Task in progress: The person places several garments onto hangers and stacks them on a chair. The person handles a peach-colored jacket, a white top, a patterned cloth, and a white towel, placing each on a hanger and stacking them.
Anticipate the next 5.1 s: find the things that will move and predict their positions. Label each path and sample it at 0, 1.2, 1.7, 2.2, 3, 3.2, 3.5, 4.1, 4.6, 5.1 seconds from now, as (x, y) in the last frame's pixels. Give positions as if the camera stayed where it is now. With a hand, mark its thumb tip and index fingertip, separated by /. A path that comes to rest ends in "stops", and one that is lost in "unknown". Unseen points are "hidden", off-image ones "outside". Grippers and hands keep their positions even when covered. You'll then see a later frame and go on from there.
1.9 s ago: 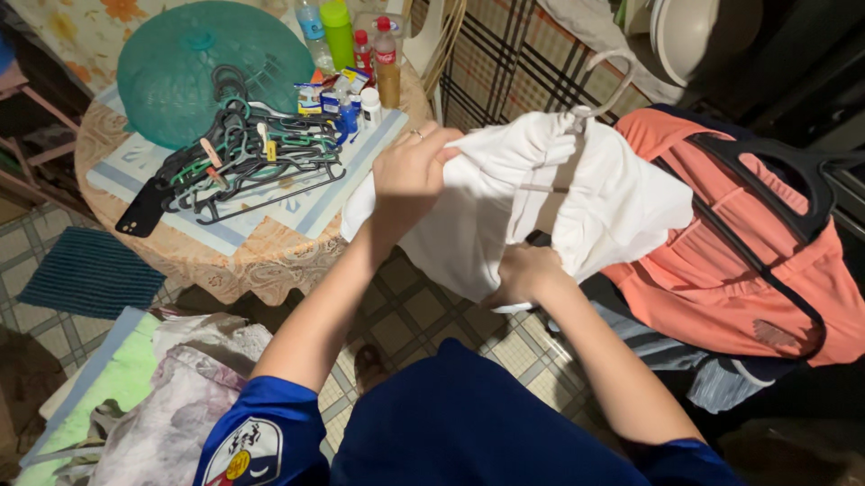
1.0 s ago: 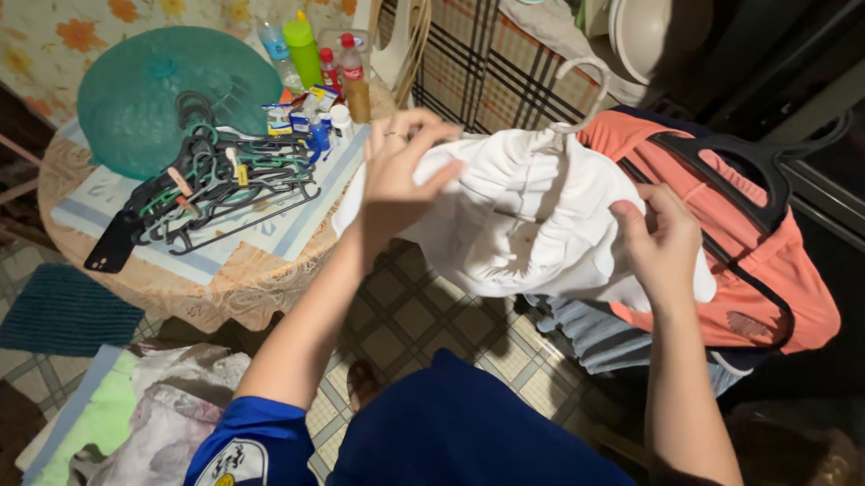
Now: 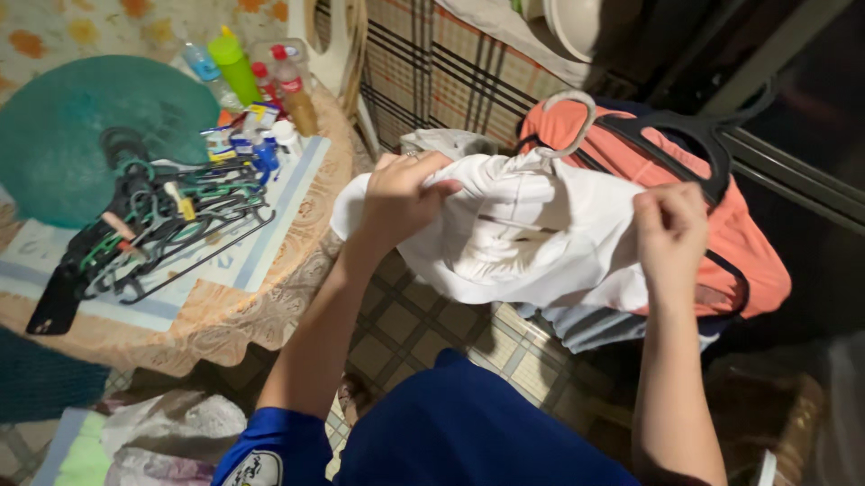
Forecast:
white garment with elastic band: (514, 229) (657, 160) (623, 181) (659, 157) (654, 190) (656, 176) (665, 188) (669, 164) (657, 167) (663, 175)
pale pink hanger: (530, 192) (701, 127) (691, 138) (675, 130) (682, 135) (708, 107) (704, 128) (689, 130) (683, 126) (695, 137)
left hand: (460, 183)/(450, 171) (554, 121)/(560, 123) (437, 135)/(442, 147) (591, 214)/(612, 192) (633, 177)/(640, 176) (646, 106)/(660, 111) (653, 167)/(650, 166) (613, 248)/(624, 238) (564, 104)/(555, 83) (528, 74)/(525, 78)
right hand: (636, 195)/(638, 201) (776, 191)/(794, 211) (802, 192)/(826, 190) (603, 219)/(615, 203) (607, 263)/(594, 250) (601, 265)/(595, 260) (595, 283)/(584, 270) (646, 214)/(691, 215) (791, 244)/(848, 252) (857, 324)/(857, 332)

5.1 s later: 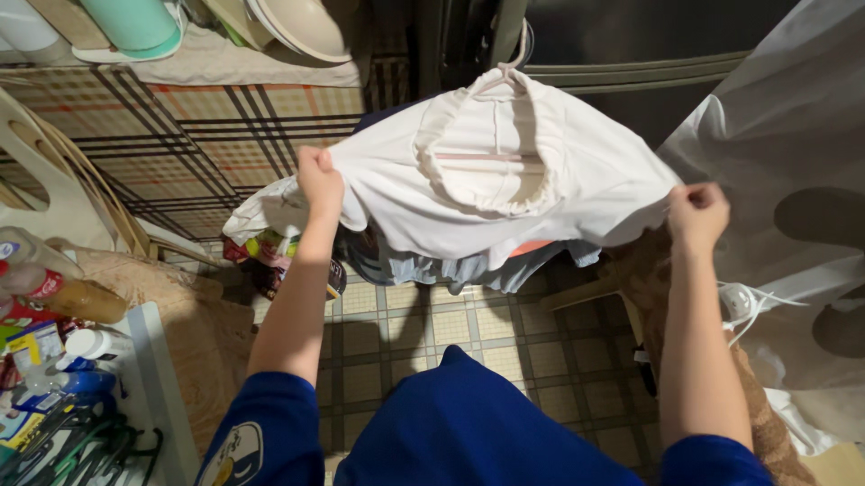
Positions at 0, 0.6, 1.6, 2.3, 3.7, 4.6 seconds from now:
white garment with elastic band: (493, 169) (482, 185) (479, 180) (479, 176) (475, 178) (465, 181)
pale pink hanger: (493, 128) (484, 133) (479, 138) (475, 134) (470, 135) (468, 139)
left hand: (324, 152)/(324, 157) (356, 169)/(350, 166) (473, 189)/(450, 189) (467, 188)/(461, 193) (453, 196)/(444, 198) (454, 193)/(446, 192)
right hand: (674, 188)/(678, 193) (616, 234)/(623, 234) (588, 190)/(616, 173) (606, 168)/(609, 175) (606, 197)/(589, 191) (583, 164)/(582, 168)

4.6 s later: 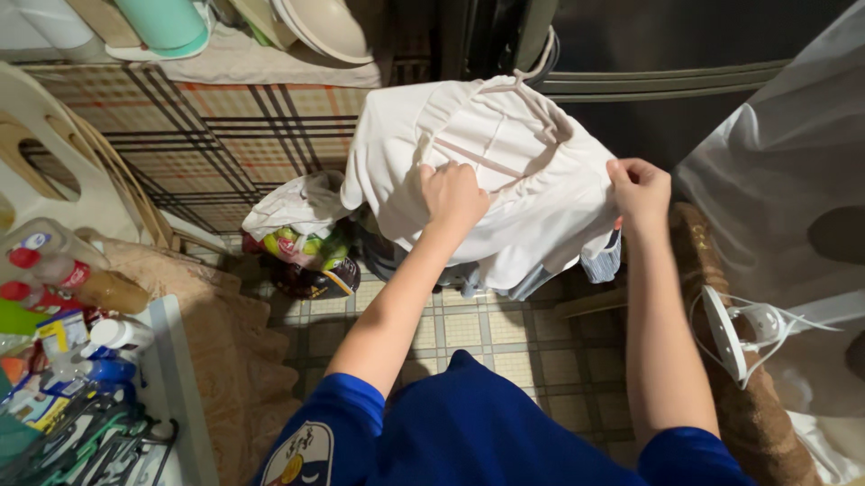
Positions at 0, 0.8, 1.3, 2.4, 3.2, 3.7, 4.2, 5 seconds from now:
left hand: (475, 188)/(467, 187) (467, 189)/(464, 188) (457, 192)/(457, 194) (483, 177)/(488, 150) (484, 175)/(480, 173) (483, 196)/(486, 198) (493, 180)/(492, 124) (372, 195)/(364, 196)
right hand: (611, 161)/(610, 166) (623, 182)/(617, 190) (601, 212)/(600, 216) (513, 193)/(519, 161) (532, 182)/(527, 165) (498, 208)/(498, 184) (499, 184)/(514, 138) (569, 225)/(593, 220)

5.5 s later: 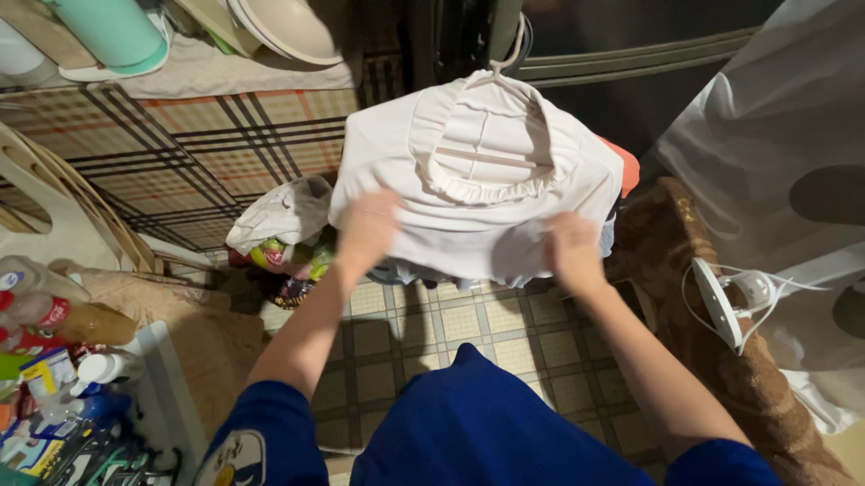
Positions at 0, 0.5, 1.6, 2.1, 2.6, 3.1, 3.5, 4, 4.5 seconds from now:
white garment with elastic band: (480, 175) (482, 155) (498, 203) stops
left hand: (389, 212)/(396, 208) (392, 224)/(408, 208) (334, 275)/(319, 252) outside outside outside outside outside outside
right hand: (553, 240)/(551, 220) (558, 242)/(540, 217) (554, 267)/(549, 254) (421, 408)/(408, 402) outside outside outside outside outside

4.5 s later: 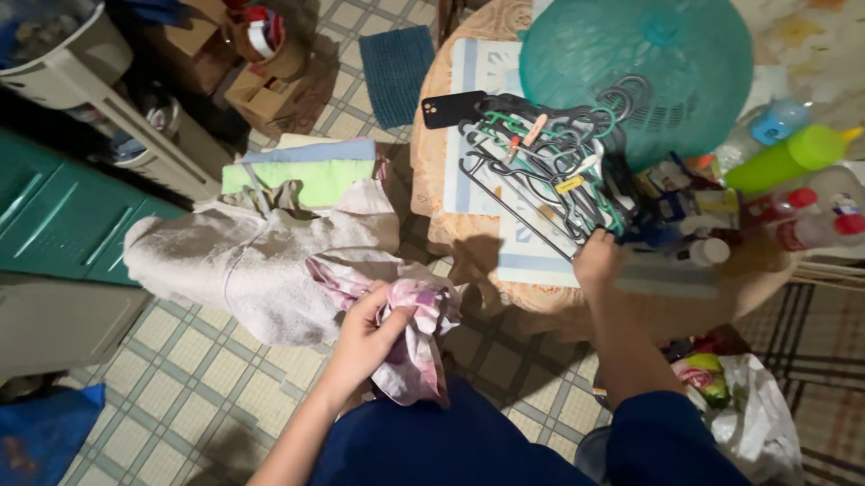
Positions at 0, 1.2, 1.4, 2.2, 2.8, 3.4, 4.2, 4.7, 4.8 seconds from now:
pink floral cloth: (403, 324) (361, 334) (339, 368) outside outside outside outside outside outside
black plastic hanger: (534, 200) (541, 220) (473, 285) outside outside outside hidden hidden hidden
left hand: (412, 309)/(417, 295) (406, 272)/(407, 252) (428, 266)/(447, 284) (533, 430)/(528, 461) outside outside outside outside outside
right hand: (578, 247)/(595, 237) (611, 271)/(619, 264) (557, 327)/(550, 316) outside outside outside outside outside outside

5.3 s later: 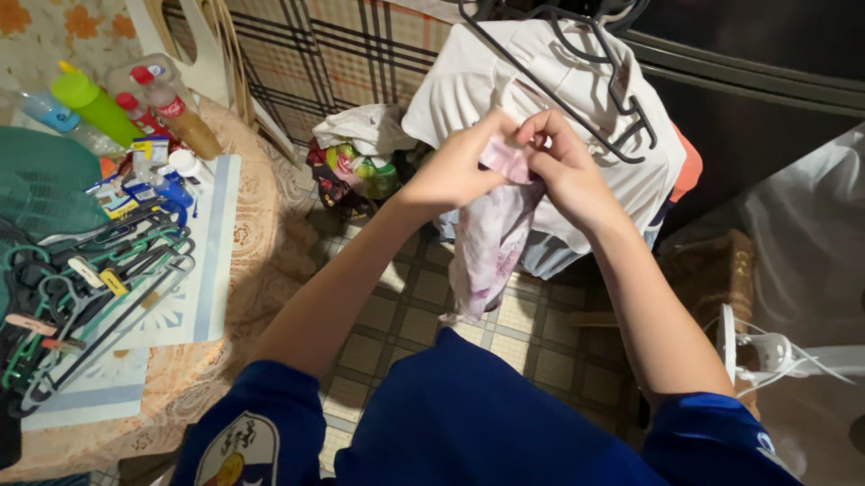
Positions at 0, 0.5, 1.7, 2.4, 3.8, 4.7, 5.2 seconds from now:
pink floral cloth: (493, 223) (465, 214) (419, 209) (396, 243) (353, 287) (451, 228) (442, 215)
left hand: (509, 180)/(512, 137) (399, 131)/(415, 113) (233, 139)/(226, 133) (237, 218)/(251, 195) (290, 277)/(294, 256) (445, 191)/(441, 170) (408, 170)/(411, 145)
right hand: (526, 157)/(521, 137) (558, 188)/(559, 168) (591, 194)/(588, 183) (543, 220)/(546, 199) (408, 224)/(403, 222) (455, 180)/(443, 162) (481, 157)/(478, 166)

